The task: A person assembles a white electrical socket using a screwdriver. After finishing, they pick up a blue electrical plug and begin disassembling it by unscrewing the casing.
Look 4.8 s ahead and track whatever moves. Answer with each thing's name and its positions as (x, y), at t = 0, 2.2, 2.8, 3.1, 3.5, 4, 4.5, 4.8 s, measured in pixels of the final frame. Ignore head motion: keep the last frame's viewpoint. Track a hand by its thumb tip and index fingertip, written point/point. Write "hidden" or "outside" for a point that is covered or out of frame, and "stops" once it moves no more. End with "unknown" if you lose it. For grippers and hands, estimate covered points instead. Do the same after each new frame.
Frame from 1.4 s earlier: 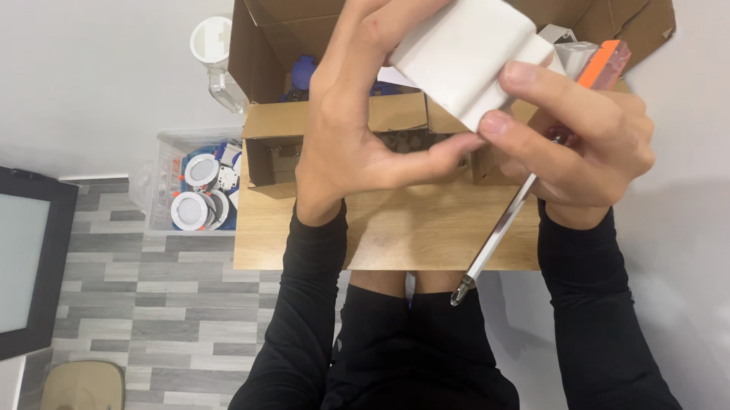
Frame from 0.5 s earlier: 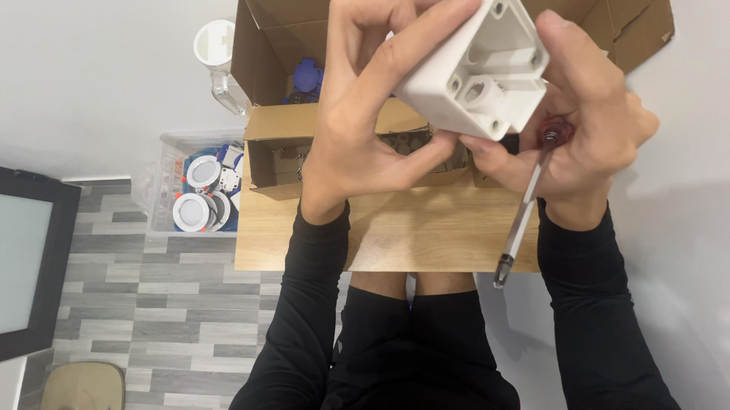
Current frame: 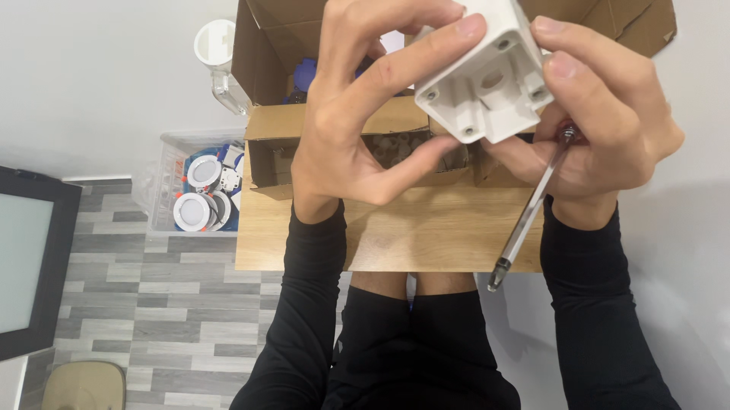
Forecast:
white plastic socket housing: (485, 74) (192, 108) hidden hidden hidden hidden hidden hidden
orange-handled screwdriver: (551, 171) (464, 198) (502, 221) (512, 216) (502, 214) (500, 220) (501, 227) (504, 226)
white socket with blue cover: hidden hidden hidden hidden hidden (243, 204) (192, 232) (327, 245)
left hand: (461, 124)/(469, 33) (198, 119)/(177, 110) (251, 200)/(233, 197) (286, 205)/(263, 199) (291, 202)/(272, 194) (255, 205)/(234, 204) (186, 239)/(175, 224) (327, 254)/(306, 221)
right hand: (492, 121)/(553, 69) (448, 198)/(445, 196) (481, 211)/(477, 212) (495, 207)/(489, 207) (483, 206)/(480, 205) (477, 214)/(477, 209) (469, 219)/(473, 211) (413, 248)/(416, 227)

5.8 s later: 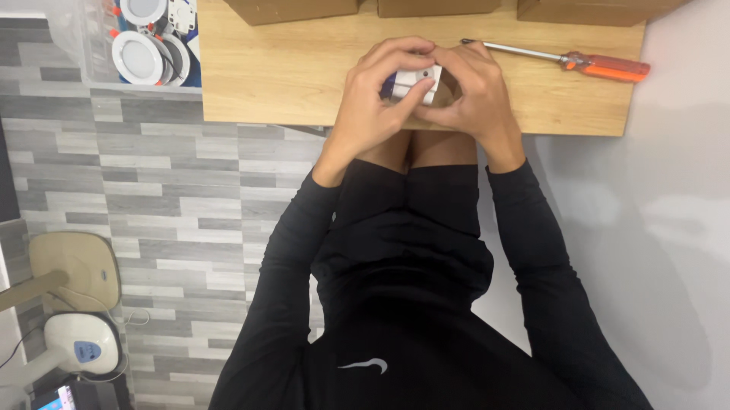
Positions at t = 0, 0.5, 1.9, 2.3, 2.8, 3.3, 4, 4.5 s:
small white threaded cap: (425, 73) hidden hidden hidden hidden hidden (433, 51) hidden
left hand: (432, 80)/(432, 70) (416, 91)/(442, 76) (423, 80)/(440, 78) (435, 82)/(444, 76) (450, 81)/(440, 60) (442, 76)/(444, 61) (442, 58)/(444, 51) unknown
right hand: (411, 90)/(424, 58) (405, 90)/(422, 55) (414, 89)/(427, 60) (417, 91)/(426, 54) (409, 90)/(423, 51) (407, 92)/(421, 49) (401, 102)/(429, 49) (401, 105)/(424, 49)

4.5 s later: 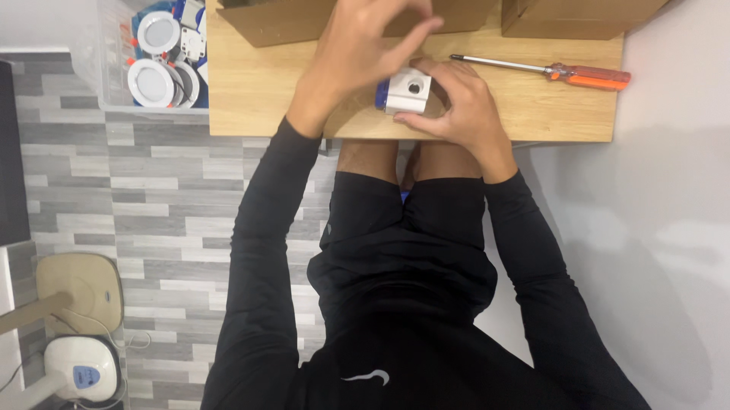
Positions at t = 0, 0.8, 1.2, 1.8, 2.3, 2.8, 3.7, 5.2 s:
orange-handled screwdriver: (541, 69) (541, 70) (530, 86) (531, 127) (515, 126) (512, 128) stops
white socket with blue cover: (404, 91) (400, 79) (404, 68) (407, 81) stops
right hand: (395, 117)/(414, 65) (574, 90)/(565, 64) (555, 106)/(570, 96) (601, 135)/(596, 137) (580, 135)/(576, 136) (563, 137)/(564, 139) (549, 145)/(559, 144) (555, 135)/(553, 130)

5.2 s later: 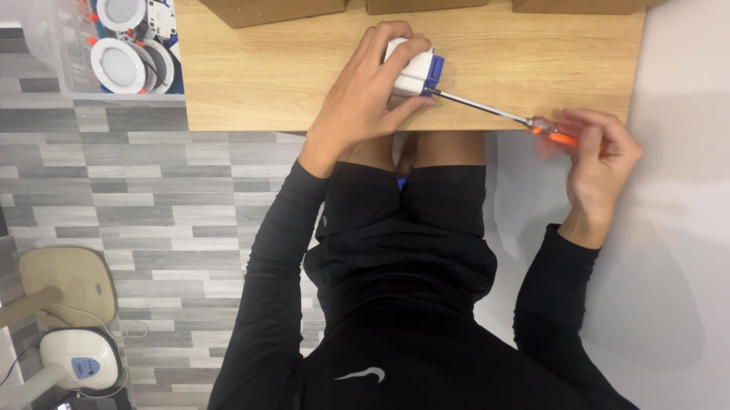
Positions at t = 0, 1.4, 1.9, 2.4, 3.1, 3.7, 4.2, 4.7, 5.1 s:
orange-handled screwdriver: (526, 121) (528, 123) (528, 123) (533, 120) (531, 122) (537, 123) (553, 120) (562, 109) (565, 112)
left hand: (436, 97)/(426, 48) (436, 96)/(426, 47) (437, 97)/(426, 48) (438, 97)/(426, 47) (437, 95)/(426, 46) (443, 93)/(443, 72) unknown
right hand: (571, 123)/(569, 117) (579, 123)/(568, 129) (578, 128)/(578, 117) (565, 142)/(585, 126) (557, 142)/(576, 149) (567, 143)/(587, 155) (580, 145)/(603, 159) (611, 132)/(635, 132) (646, 120)/(642, 122)

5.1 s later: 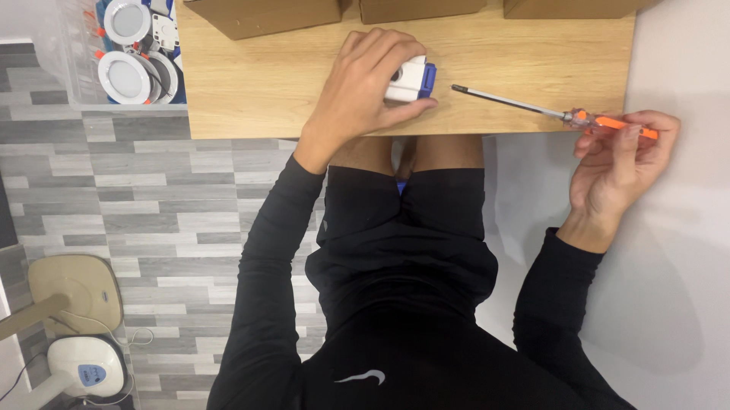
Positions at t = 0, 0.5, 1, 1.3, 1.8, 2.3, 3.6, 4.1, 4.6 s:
orange-handled screwdriver: (557, 114) (536, 118) (526, 115) (518, 121) (518, 121) (516, 126) stops
left hand: (438, 101)/(423, 55) (432, 106)/(421, 76) (433, 120)/(427, 68) (435, 118)/(428, 74) stops
right hand: (636, 120)/(633, 122) (610, 124)/(611, 123) (597, 116)/(596, 118) (583, 113)/(569, 129) (555, 140)/(580, 131) (565, 129)/(564, 129) (561, 131)/(566, 129) (570, 120)/(567, 133) (581, 116)/(565, 134)

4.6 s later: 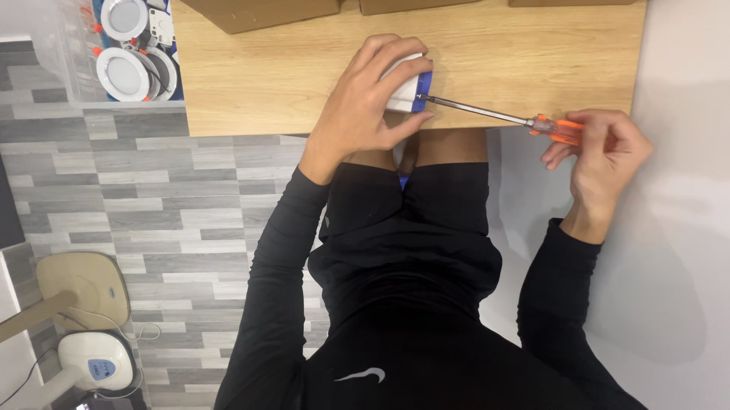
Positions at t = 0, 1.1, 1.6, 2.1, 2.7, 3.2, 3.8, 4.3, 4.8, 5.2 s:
orange-handled screwdriver: (524, 122) (525, 117) (527, 120) (538, 115) (553, 106) (548, 106) (543, 110) (530, 108) (526, 112) (521, 115)
small metal screw: (419, 97) (418, 97) (418, 95) (430, 84) hidden hidden hidden hidden hidden hidden
left hand: (435, 109)/(431, 67) (416, 99)/(429, 65) (416, 98)/(429, 66) (431, 85)/(430, 78) unknown
right hand: (588, 109)/(571, 127) (579, 121)/(581, 110) (565, 137)/(577, 137) (579, 138)/(592, 142) (588, 134)/(604, 135) (624, 114)/(623, 114) (628, 115)/(621, 113) (608, 115)/(607, 111) (599, 113)/(591, 118) (572, 122)/(582, 120)

